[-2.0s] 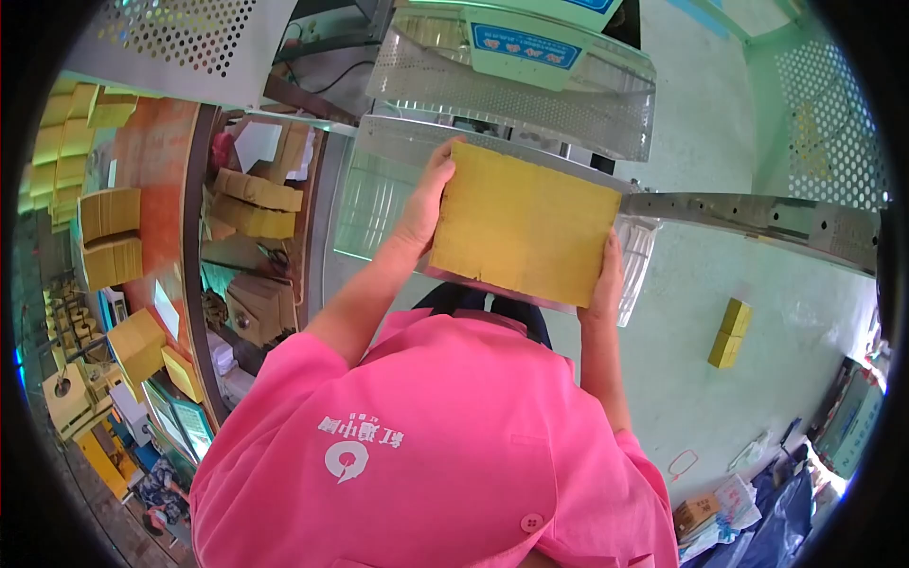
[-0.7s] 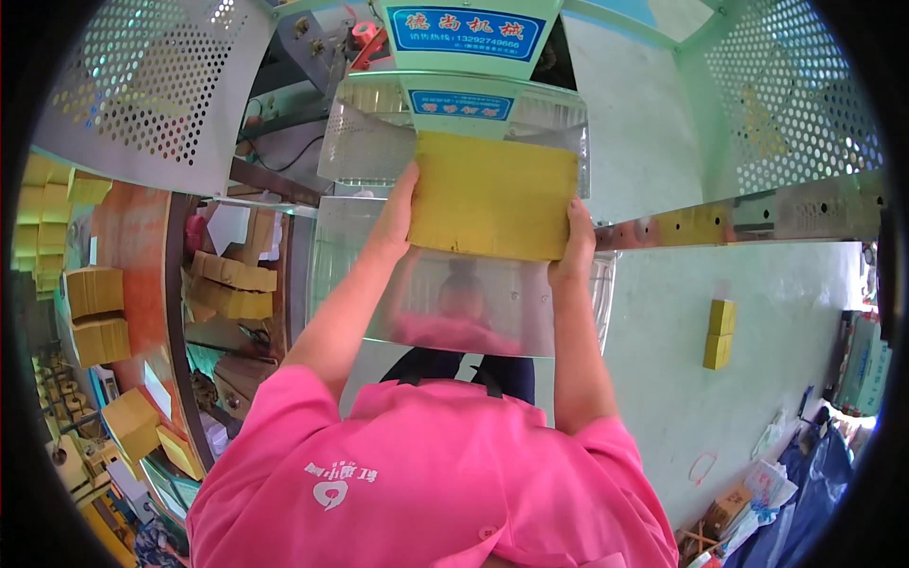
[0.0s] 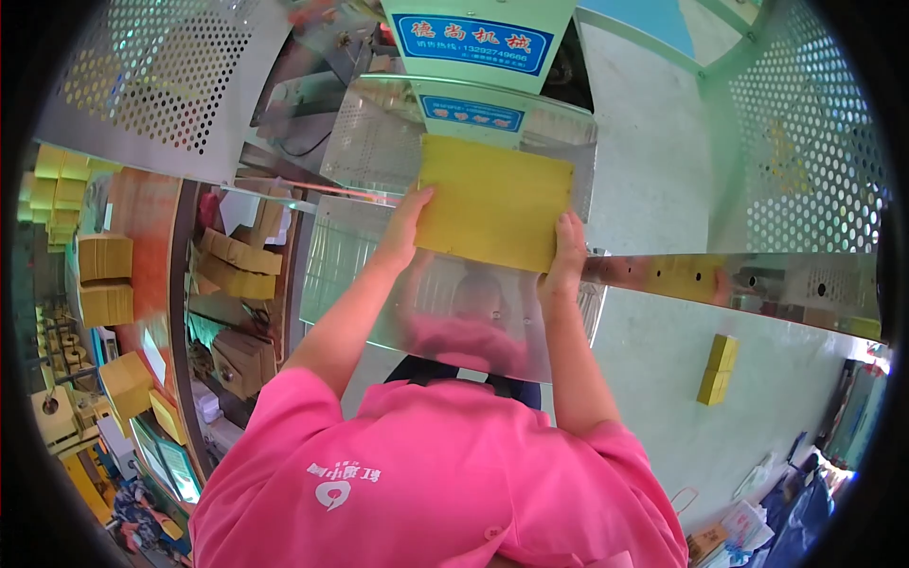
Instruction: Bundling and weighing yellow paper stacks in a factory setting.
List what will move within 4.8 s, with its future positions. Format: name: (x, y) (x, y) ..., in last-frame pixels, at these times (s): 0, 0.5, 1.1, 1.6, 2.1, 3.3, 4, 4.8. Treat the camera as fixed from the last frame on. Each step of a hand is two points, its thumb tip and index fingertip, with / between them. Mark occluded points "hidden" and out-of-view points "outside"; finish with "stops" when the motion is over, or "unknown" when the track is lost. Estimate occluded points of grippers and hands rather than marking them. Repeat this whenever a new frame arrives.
yellow paper bundle: (493, 203) (501, 212) (514, 208) (476, 302) (459, 311) (677, 465) (711, 446) (703, 426)
left hand: (426, 190)/(442, 179) (440, 197)/(451, 201) (458, 193)/(465, 187) (396, 280)/(411, 285) (368, 269)/(385, 268) (709, 428)/(697, 433) (729, 416)/(721, 424) (718, 361)/(723, 355)
right hand: (564, 217)/(560, 202) (576, 225)/(565, 216) (572, 225)/(557, 213) (548, 315)/(547, 293) (542, 319)/(541, 314) (672, 483)/(670, 473) (708, 464)/(704, 457) (702, 421)/(700, 419)

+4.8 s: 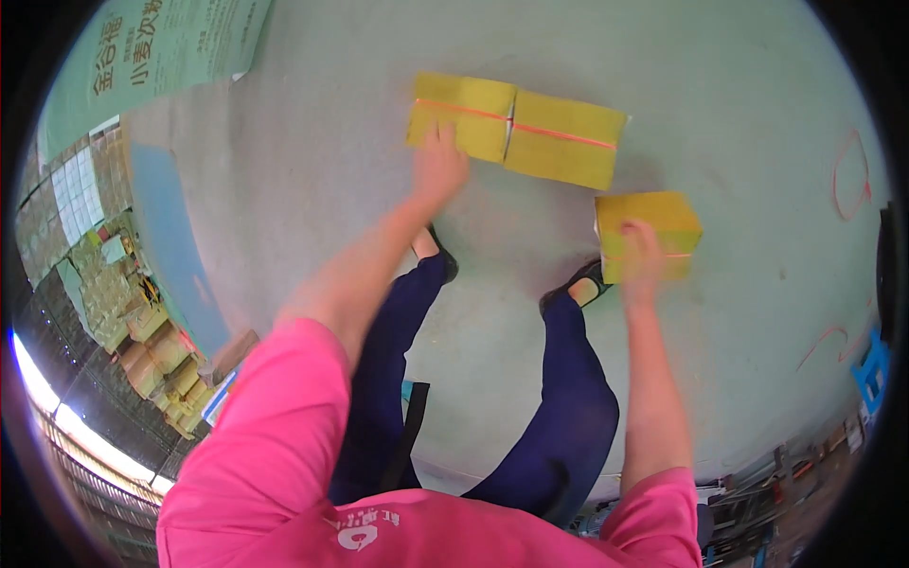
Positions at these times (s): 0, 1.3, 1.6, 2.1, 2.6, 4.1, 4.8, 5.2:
yellow paper bundle: (648, 237) (639, 210) (639, 210) (639, 210) (639, 210) (599, 163) (584, 150) (577, 146)
yellow paper bundle: (460, 116) (434, 115) (424, 110) (424, 110) (428, 110) (422, 112) (427, 113) (417, 107)
yellow paper bundle: (564, 139) (564, 139) (564, 139) (519, 141) (512, 132) (503, 126) stops
left hand: (468, 155)/(459, 127) (412, 113)/(401, 98) (549, 102)/(548, 83) (476, 196)/(458, 174) (441, 151)/(446, 150) (550, 210)/(527, 196) (394, 136)/(399, 128) (380, 137)/(386, 131)
right hand: (631, 236)/(629, 225) (543, 99)/(550, 86) (614, 151)/(624, 155) (578, 138)/(604, 128) (549, 122)/(567, 114) (618, 180)/(630, 176) (609, 165)/(620, 160) (604, 162)/(614, 157)

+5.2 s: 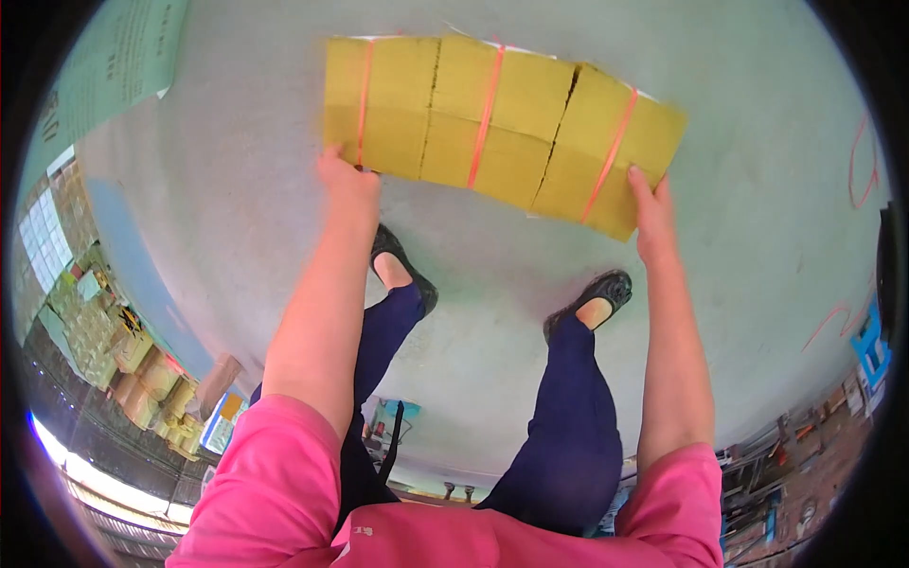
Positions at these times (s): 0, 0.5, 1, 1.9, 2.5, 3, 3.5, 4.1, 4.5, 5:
yellow paper bundle: (378, 106) (404, 105) stops
white paper sheet: hidden hidden hidden (412, 561) (412, 561) (412, 561) (412, 561) (408, 554) (391, 555) (378, 552)
yellow paper bundle: hidden hidden hidden (394, 563) (394, 563) (394, 563) (394, 563) (394, 563) (394, 563) (407, 543)
left hand: (337, 147)/(345, 137) (309, 358)/(312, 341) (404, 510)/(432, 504) (507, 545)/(513, 539) (525, 537)/(534, 531) (419, 567)/(422, 565) (405, 553)/(405, 555) (408, 553)/(409, 553) outside (392, 561)/(395, 557)
right hand: (636, 168)/(642, 158) (500, 442)/(514, 416) (509, 513)/(495, 492) (414, 510)/(419, 499) (432, 545)/(436, 538) (435, 550)/(440, 545) (403, 546)/(405, 539) (405, 554)/(409, 549) (394, 554)/(393, 551) (380, 551)/(380, 547)

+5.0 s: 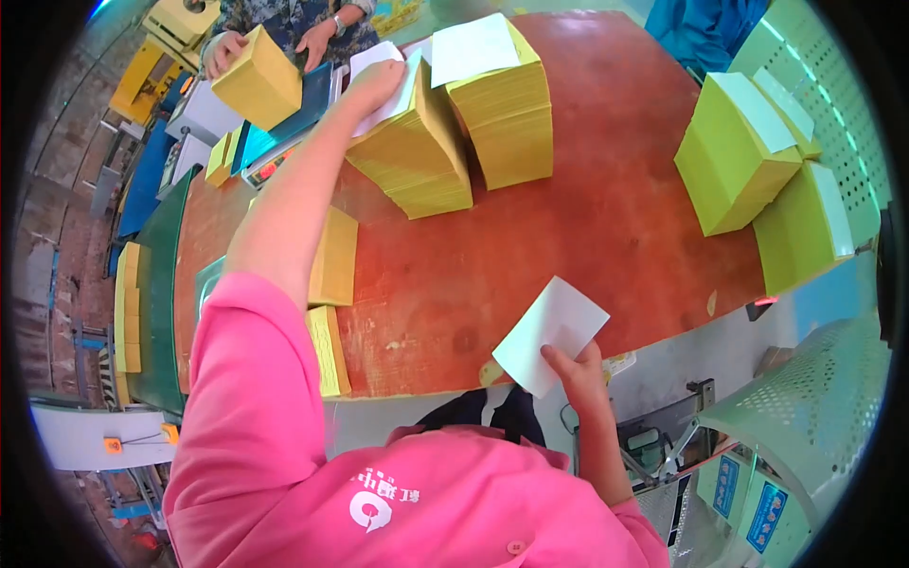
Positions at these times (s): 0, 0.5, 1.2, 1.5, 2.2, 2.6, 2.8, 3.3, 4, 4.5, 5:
white paper sheet: (551, 335) (522, 403) (526, 489) outside outside outside outside outside hidden hidden hidden
yellow paper bundle: (408, 142) (419, 356) (434, 343) (573, 485) (616, 523) (617, 532) (615, 532) (614, 535) (613, 538) (625, 539) (635, 551)
left hand: (402, 64)/(401, 76) (424, 285)/(437, 273) (435, 364)/(459, 329) (597, 511)/(613, 492) (636, 517)/(637, 511) (644, 534)/(643, 528) (642, 537)/(641, 528) (645, 538)/(642, 532) (646, 534)/(642, 529) (647, 537)/(644, 532) (623, 547)/(635, 535)
right hand: (547, 347)/(547, 331) (533, 418)/(516, 384) (531, 494)/(537, 469) outside outside outside outside outside outside outside outside

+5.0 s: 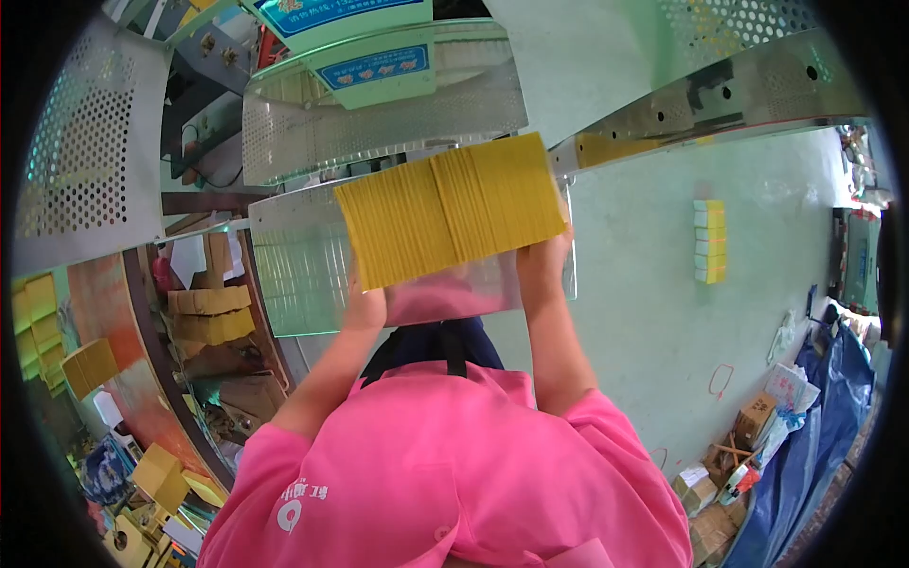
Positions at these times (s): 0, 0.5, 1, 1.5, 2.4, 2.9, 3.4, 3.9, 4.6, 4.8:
yellow paper bundle: (452, 210) (443, 192) (448, 189) (458, 184) (404, 247) (405, 243) (395, 243) (418, 229) (432, 156) (428, 149)
left hand: (379, 258)/(378, 233) (367, 227)/(368, 196) (354, 220)/(374, 198) (360, 224)/(361, 212) (300, 236)/(334, 236) (293, 251)/(328, 239) (300, 240)/(339, 223) (303, 226)/(334, 205) (344, 162)/(362, 149) (347, 157)/(359, 140)
right hand: (541, 195)/(538, 195) (505, 219)/(514, 155) (438, 202)/(435, 132) (583, 186)/(578, 142) (486, 238)/(489, 220) (510, 211)/(491, 194) (487, 216)/(473, 192) (521, 209)/(508, 186) (524, 151)/(508, 132) (524, 140)/(511, 120)

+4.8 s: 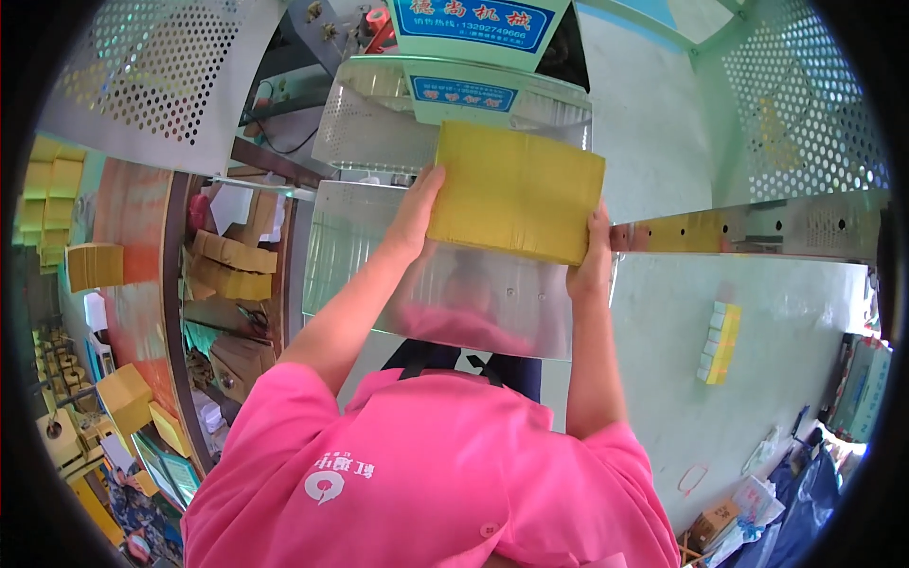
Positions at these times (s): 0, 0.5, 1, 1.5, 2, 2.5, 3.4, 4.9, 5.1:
yellow paper bundle: (514, 192) (514, 194) (520, 193) (531, 192) (479, 242) (483, 265) (505, 318) (707, 433) (700, 429)
left hand: (442, 172)/(453, 160) (443, 182)/(451, 169) (460, 180)/(467, 169) (468, 173)/(481, 170) (410, 238)/(413, 226) (407, 247)/(406, 242) (458, 264)/(474, 270) (718, 403)/(711, 414) (701, 400)/(696, 408)
right hand: (598, 212)/(590, 189) (594, 212)/(583, 186) (595, 209)/(579, 190) (599, 207)/(596, 220) (551, 257)/(545, 243) (557, 270)/(555, 270) (574, 329)/(571, 310) (715, 438)/(707, 435) (715, 424)/(707, 421)

